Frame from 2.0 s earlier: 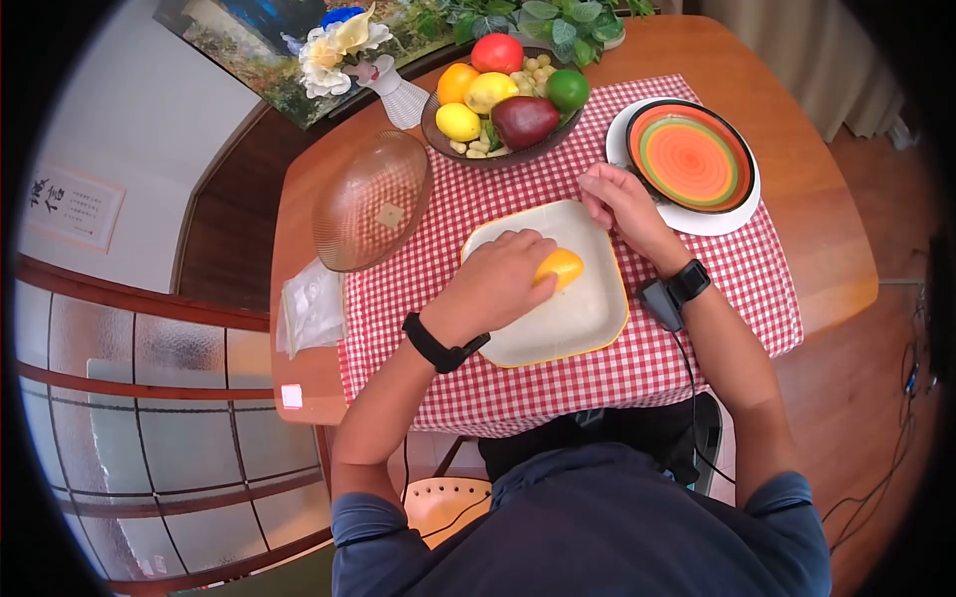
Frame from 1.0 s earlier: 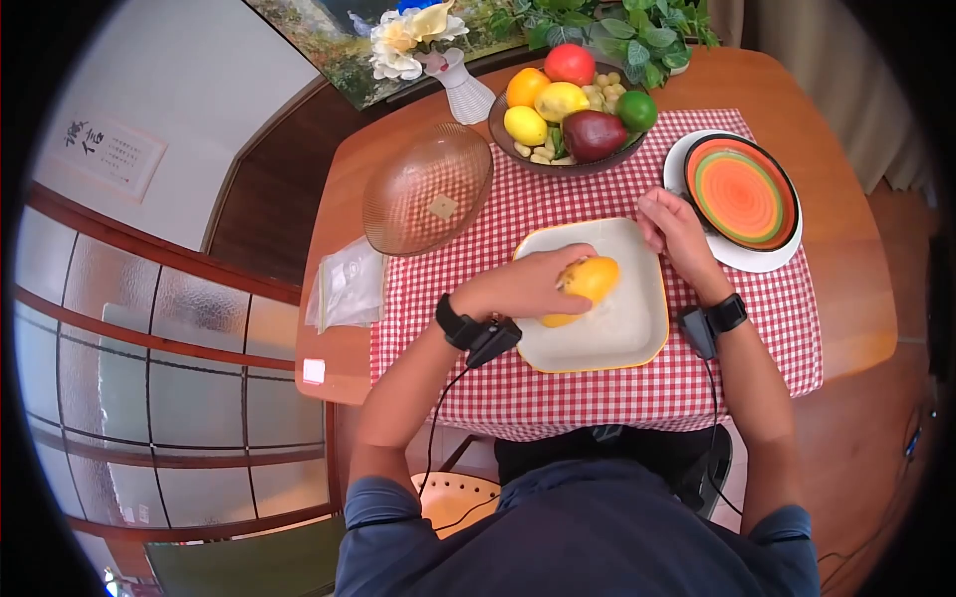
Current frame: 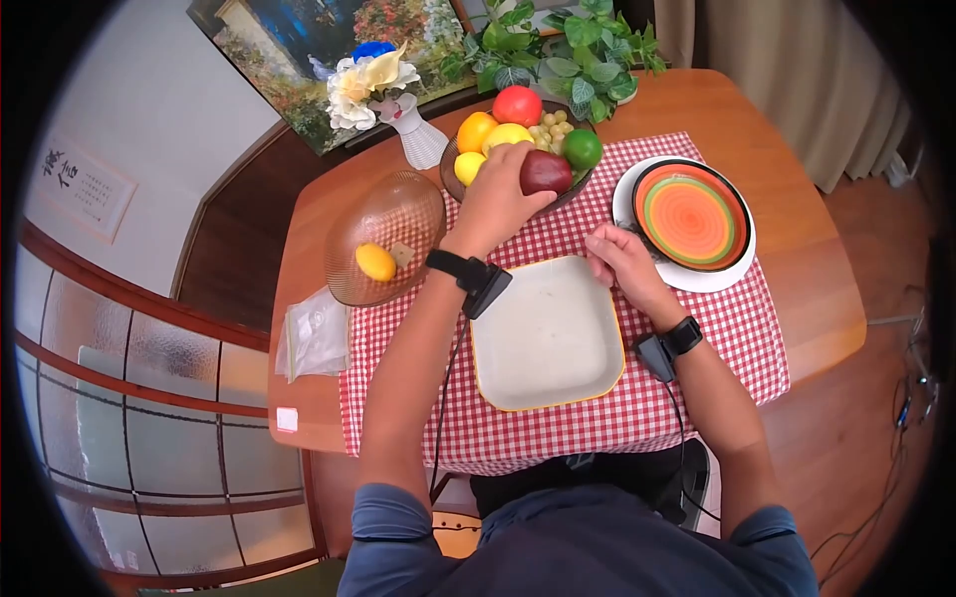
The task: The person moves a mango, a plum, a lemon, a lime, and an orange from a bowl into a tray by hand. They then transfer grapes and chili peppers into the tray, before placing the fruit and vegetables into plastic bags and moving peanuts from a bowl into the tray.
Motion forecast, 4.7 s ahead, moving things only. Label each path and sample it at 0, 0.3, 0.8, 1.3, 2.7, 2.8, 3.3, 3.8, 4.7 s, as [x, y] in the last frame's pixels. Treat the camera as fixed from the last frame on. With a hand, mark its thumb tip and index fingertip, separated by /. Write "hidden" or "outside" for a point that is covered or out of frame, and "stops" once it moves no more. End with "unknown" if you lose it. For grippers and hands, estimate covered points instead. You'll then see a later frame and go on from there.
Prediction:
dark red plum: [544, 175] [533, 265] [543, 309] [520, 317] [410, 238] stops
small yellow lemon: [469, 167] [469, 167] [469, 167] [469, 167] [531, 316] [535, 320] [540, 319] [402, 273] [399, 265]
larger pale yellow fruit: [509, 140] [509, 140] [509, 140] [509, 140] [509, 140] [509, 140] [509, 140] [509, 140] [524, 264]
left hand: [551, 195]/[526, 145] [536, 286]/[519, 234] [540, 340]/[529, 282] [521, 346]/[521, 299] [533, 332]/[525, 296] [532, 337]/[530, 298] [540, 342]/[539, 297] [417, 250]/[398, 208] [523, 284]/[523, 235]
right hand: [589, 238]/[596, 257] [588, 238]/[593, 258] [586, 242]/[592, 256] [584, 244]/[589, 257] [578, 251]/[584, 260] [581, 250]/[587, 260] [576, 254]/[584, 262] stops

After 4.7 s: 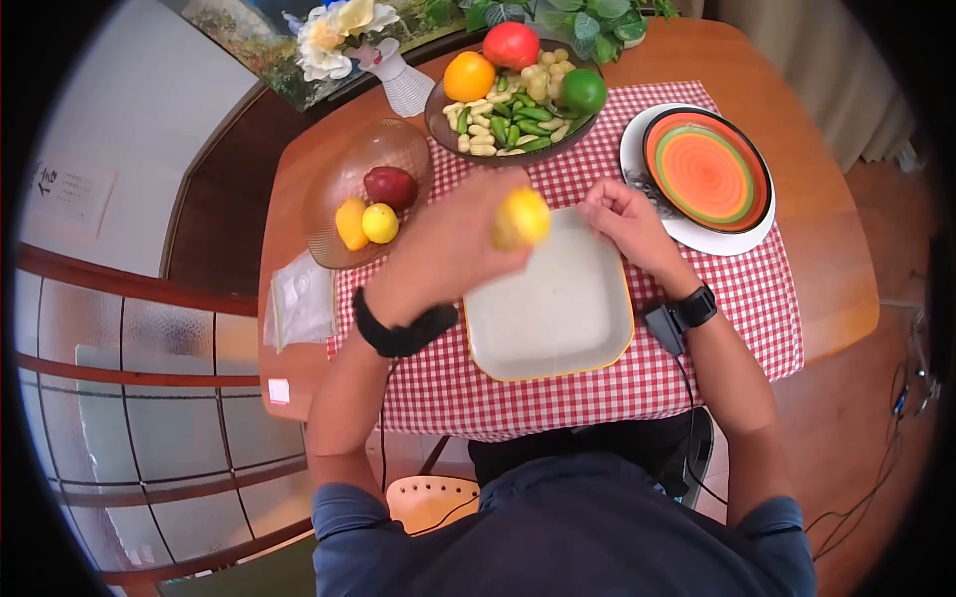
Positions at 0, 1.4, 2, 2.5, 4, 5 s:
larger pale yellow fruit: [520, 218] [401, 184] stops
green lime: [584, 91] [584, 91] [540, 241] [523, 280] hidden [394, 150]
orange: [469, 76] [469, 76] [469, 76] [469, 76] [465, 88] [522, 286]
left hand: [519, 242]/[519, 184] [575, 117]/[562, 62] [527, 272]/[551, 226] [530, 304]/[534, 257] [475, 114]/[457, 60] [532, 327]/[532, 256]

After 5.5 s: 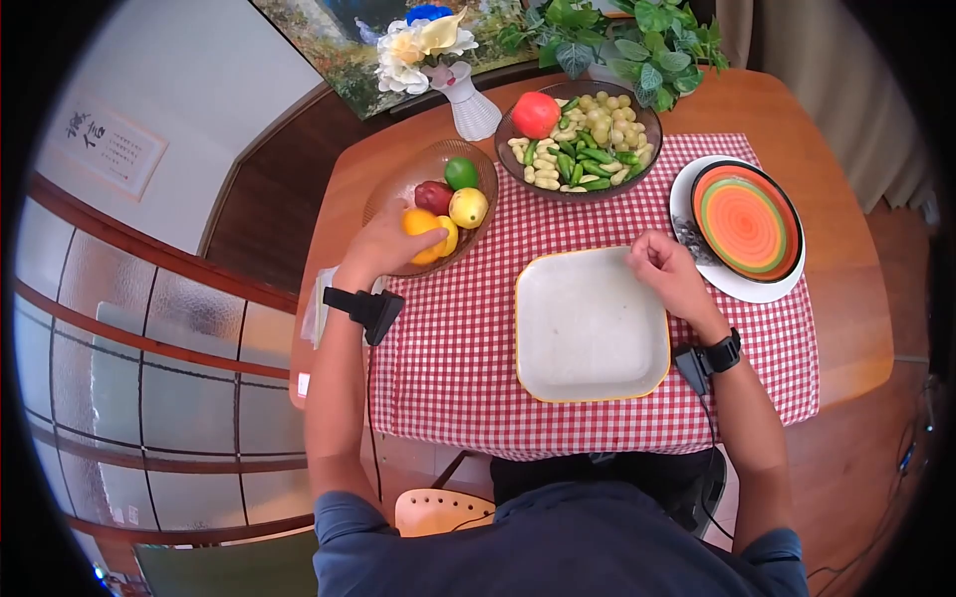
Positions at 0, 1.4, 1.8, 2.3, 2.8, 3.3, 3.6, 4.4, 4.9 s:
red apple: [536, 115] [567, 320] [576, 320] [487, 226] [445, 230] stops
bunch of green grapes: [609, 121] [609, 121] [609, 121] [609, 121] [609, 121] [613, 111] [599, 100] [572, 304] [608, 314]
left hand: [439, 233]/[408, 204] [582, 310]/[574, 262] [580, 356]/[583, 287] [502, 255]/[483, 195] [596, 163]/[569, 158] [589, 93]/[597, 99] [543, 92]/[562, 96] [515, 295]/[509, 274] [589, 326]/[589, 290]

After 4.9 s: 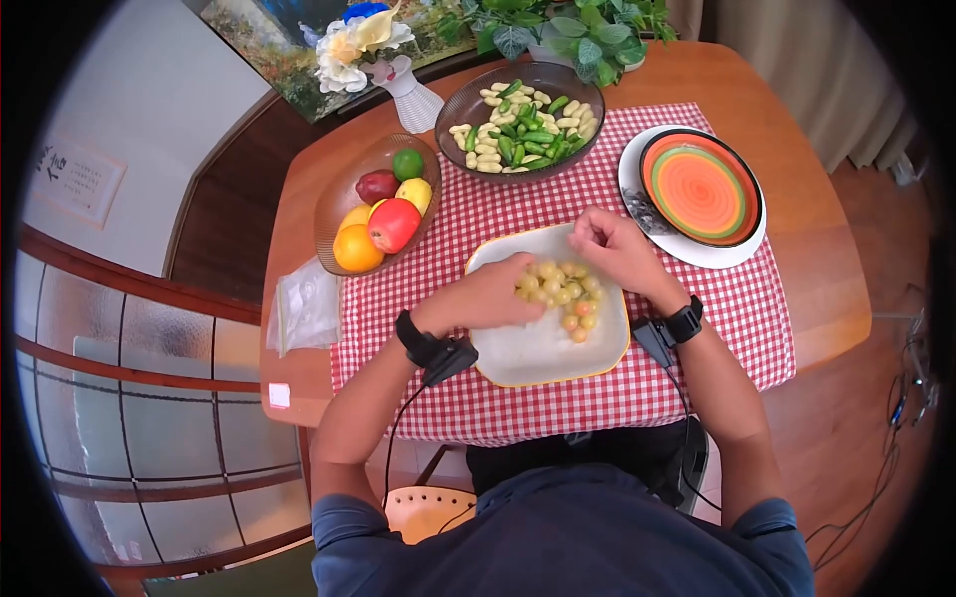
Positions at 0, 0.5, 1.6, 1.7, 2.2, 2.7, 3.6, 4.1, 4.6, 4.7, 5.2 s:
bunch of green grapes: [565, 293] [559, 311] [367, 190] stops
handful of green chili peppers: [535, 146] [535, 146] [535, 146] [535, 146] [535, 146] [533, 146] [467, 144] [463, 317] stops
single green chili pepper: hidden hidden hidden hidden hidden hidden hidden [563, 224] [491, 220] stops
left hand: [540, 306]/[539, 270] [534, 319]/[549, 273] [360, 248]/[353, 234] [355, 273]/[352, 264] [441, 263]/[456, 261] [447, 259]/[458, 253] stops
right hand: [571, 242]/[583, 246] [569, 243]/[583, 246] [570, 241]/[582, 248] [571, 241]/[583, 248] [567, 239]/[575, 242] [501, 153]/[500, 108] [483, 137]/[489, 135] [496, 229]/[491, 210] [550, 154]/[539, 145] [543, 151]/[534, 139] [554, 140]/[548, 133]

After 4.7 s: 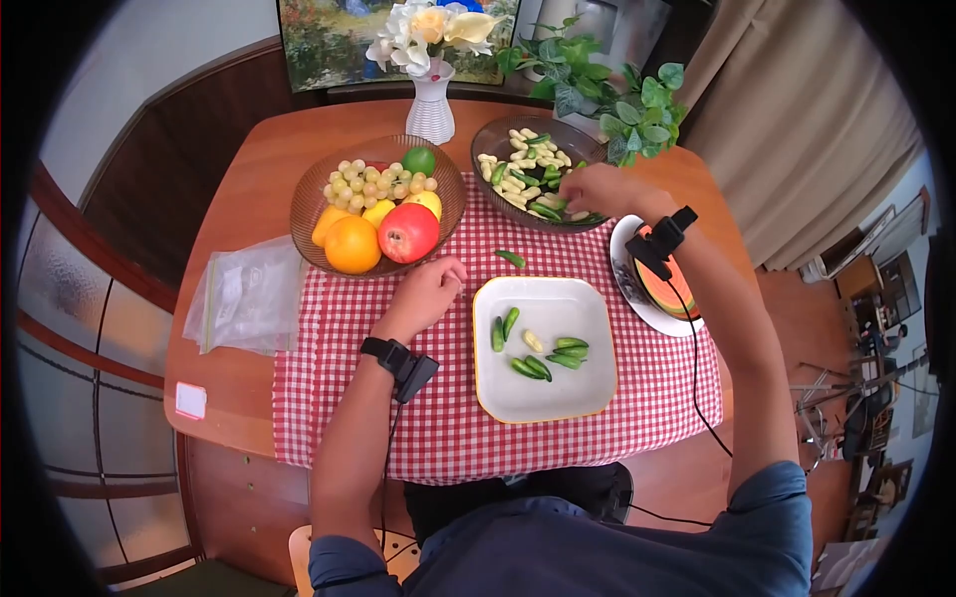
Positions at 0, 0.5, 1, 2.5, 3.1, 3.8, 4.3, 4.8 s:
right hand: [577, 211]/[568, 196] [585, 203]/[577, 194] [557, 204]/[550, 189] [566, 222]/[563, 216] [550, 209]/[549, 207] [550, 205]/[546, 193] [538, 166]/[529, 153] [559, 171]/[542, 160]

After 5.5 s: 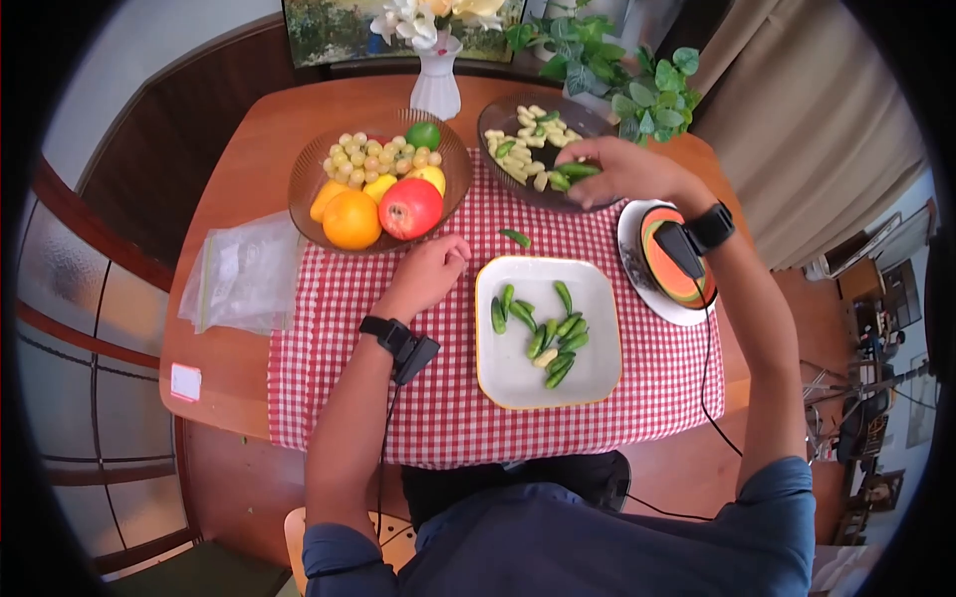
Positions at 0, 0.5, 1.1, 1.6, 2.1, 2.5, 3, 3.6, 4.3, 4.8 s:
handful of green chili peppers: [545, 337] [545, 337] [545, 337] [545, 337] [545, 337] [545, 337] [545, 337] [545, 337] [545, 337] [522, 333]
small bunch of green chili peppers: [572, 175] [531, 309] [531, 309] [531, 309] [531, 309] [531, 309] [531, 309] [531, 309] hidden hidden
few green chili peppers: hidden [549, 117] [549, 115] [537, 116] [505, 127] [521, 143] [506, 149] [508, 335] hidden hidden
left hand: [460, 259]/[464, 259] [458, 259]/[464, 258] [462, 257]/[465, 256] [461, 257]/[465, 256] [460, 257]/[464, 256] [461, 259]/[464, 258] [459, 259]/[464, 257] [458, 257]/[464, 257] [454, 263]/[463, 262] [422, 337]/[431, 328]
right hand: [573, 196]/[559, 180] [588, 152]/[578, 141] [568, 123]/[568, 113] [537, 119]/[540, 117] [509, 137]/[497, 133] [524, 152]/[517, 143] [512, 161]/[518, 149] [530, 297]/[515, 279] [544, 279]/[542, 269] [544, 374]/[521, 326]

